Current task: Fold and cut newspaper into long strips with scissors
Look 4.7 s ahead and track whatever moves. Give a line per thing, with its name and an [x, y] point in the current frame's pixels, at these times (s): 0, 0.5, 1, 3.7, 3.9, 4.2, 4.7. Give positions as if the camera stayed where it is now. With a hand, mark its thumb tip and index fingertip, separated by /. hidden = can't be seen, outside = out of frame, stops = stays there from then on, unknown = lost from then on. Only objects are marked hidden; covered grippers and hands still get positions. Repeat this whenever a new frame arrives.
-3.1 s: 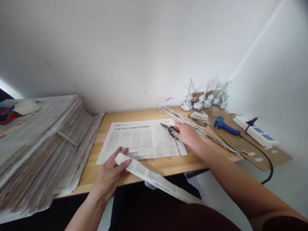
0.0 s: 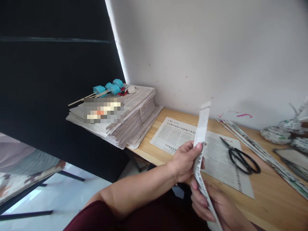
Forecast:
long folded newspaper strip: [198, 168] [201, 156] [195, 164] [189, 156] [194, 156] [201, 160] [209, 144]
left hand: [202, 140]/[202, 144] [206, 165]/[197, 153] [194, 175]/[188, 177] [196, 156]/[190, 140] [203, 162]/[196, 140] [211, 168]/[205, 143] [212, 171]/[210, 173]
right hand: [198, 175]/[193, 186] [207, 147]/[205, 154] [228, 131]/[220, 136] unknown

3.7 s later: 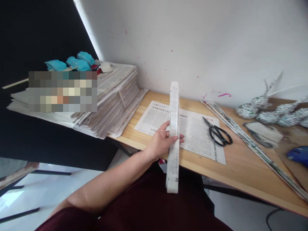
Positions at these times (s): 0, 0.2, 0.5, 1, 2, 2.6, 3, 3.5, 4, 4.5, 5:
long folded newspaper strip: [174, 137] [179, 136] [185, 140] [193, 124] [171, 126] [152, 83] [177, 127] [174, 129] [173, 130] [173, 127] [175, 124]
left hand: [180, 136]/[175, 122] [187, 141]/[181, 121] [194, 146]/[189, 123] [194, 148]/[193, 150] [176, 122]/[178, 122] [162, 83]/[169, 75] [176, 129]/[187, 127] [167, 131]/[175, 120] [183, 133]/[181, 137] [182, 128]/[180, 135] [181, 125]/[179, 133]

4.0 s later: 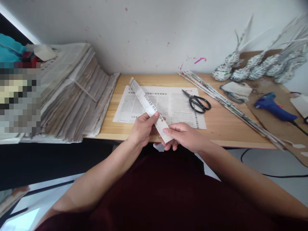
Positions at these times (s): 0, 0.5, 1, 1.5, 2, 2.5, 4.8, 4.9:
black-handled scissors: [196, 102] [196, 102] [196, 102] [194, 101] [173, 95] [166, 124] [170, 143] [170, 141]
long folded newspaper strip: [151, 110] [151, 108] [151, 104] [138, 89] [136, 64] [142, 79] [139, 95] [137, 95]
left hand: [162, 111]/[161, 116] [159, 106]/[160, 114] [157, 103]/[159, 113] [135, 74]/[144, 88] [137, 53]/[140, 60] [142, 73]/[144, 79] [141, 85]/[143, 87] [139, 86]/[142, 88]
right hand: [162, 129]/[163, 139] [162, 133]/[163, 143] [170, 131]/[175, 140] [198, 107]/[198, 104] [173, 95]/[173, 108] [161, 133]/[166, 135] [174, 133]/[159, 145] [177, 131]/[159, 146]

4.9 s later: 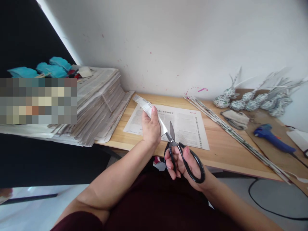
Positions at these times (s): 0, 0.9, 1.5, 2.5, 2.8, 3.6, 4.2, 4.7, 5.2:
black-handled scissors: [179, 153] [177, 150] [177, 150] [179, 153] [181, 155] [179, 152] [180, 152] [179, 148] [178, 146]
long folded newspaper strip: [151, 112] [153, 111] [155, 112] [158, 123] [153, 115] [145, 105] [145, 105] [151, 108] [154, 110]
left hand: [155, 105]/[156, 106] [160, 108]/[158, 108] [156, 108]/[159, 109] [156, 111]/[160, 113] [156, 109]/[160, 117] [157, 110]/[161, 118] [157, 110]/[161, 117] [162, 113]/[166, 121] [164, 116]/[167, 124]
right hand: [184, 146]/[165, 159] [180, 146]/[167, 155] [176, 147]/[173, 161] [175, 150]/[177, 165] [177, 150]/[174, 165] [173, 149]/[170, 164] [174, 152]/[176, 167] [176, 146]/[176, 165] [176, 144]/[176, 169]

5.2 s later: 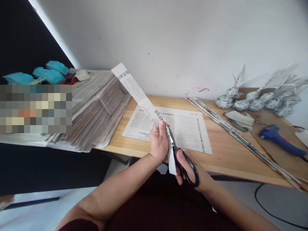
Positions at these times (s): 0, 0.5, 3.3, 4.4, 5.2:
long folded newspaper strip: [153, 114] [154, 114] [157, 129] [163, 137] [160, 136]
left hand: [163, 120]/[167, 128] [165, 121]/[169, 129] [156, 114]/[160, 121] [159, 119]/[163, 126] [153, 112]/[158, 122]
right hand: [176, 150]/[177, 177] [174, 151]/[178, 170] unknown

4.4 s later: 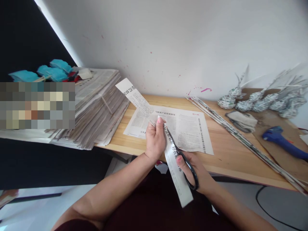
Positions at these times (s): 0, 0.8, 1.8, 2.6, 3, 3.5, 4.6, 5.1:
black-handled scissors: [180, 156] [180, 158] [184, 154] [188, 154] [186, 155] [188, 153] [186, 159] [186, 160]
left hand: [161, 118]/[164, 125] [155, 111]/[159, 122] [156, 111]/[160, 120] [159, 114]/[162, 124] [158, 114]/[166, 127] [163, 117]/[166, 127] [166, 121]/[168, 134] [166, 121]/[169, 135]
right hand: [174, 157]/[180, 167] [175, 157]/[180, 173] [183, 150]/[168, 165] [189, 149]/[171, 165] [185, 151]/[171, 167] [187, 148]/[169, 163] [181, 157]/[168, 154] unknown

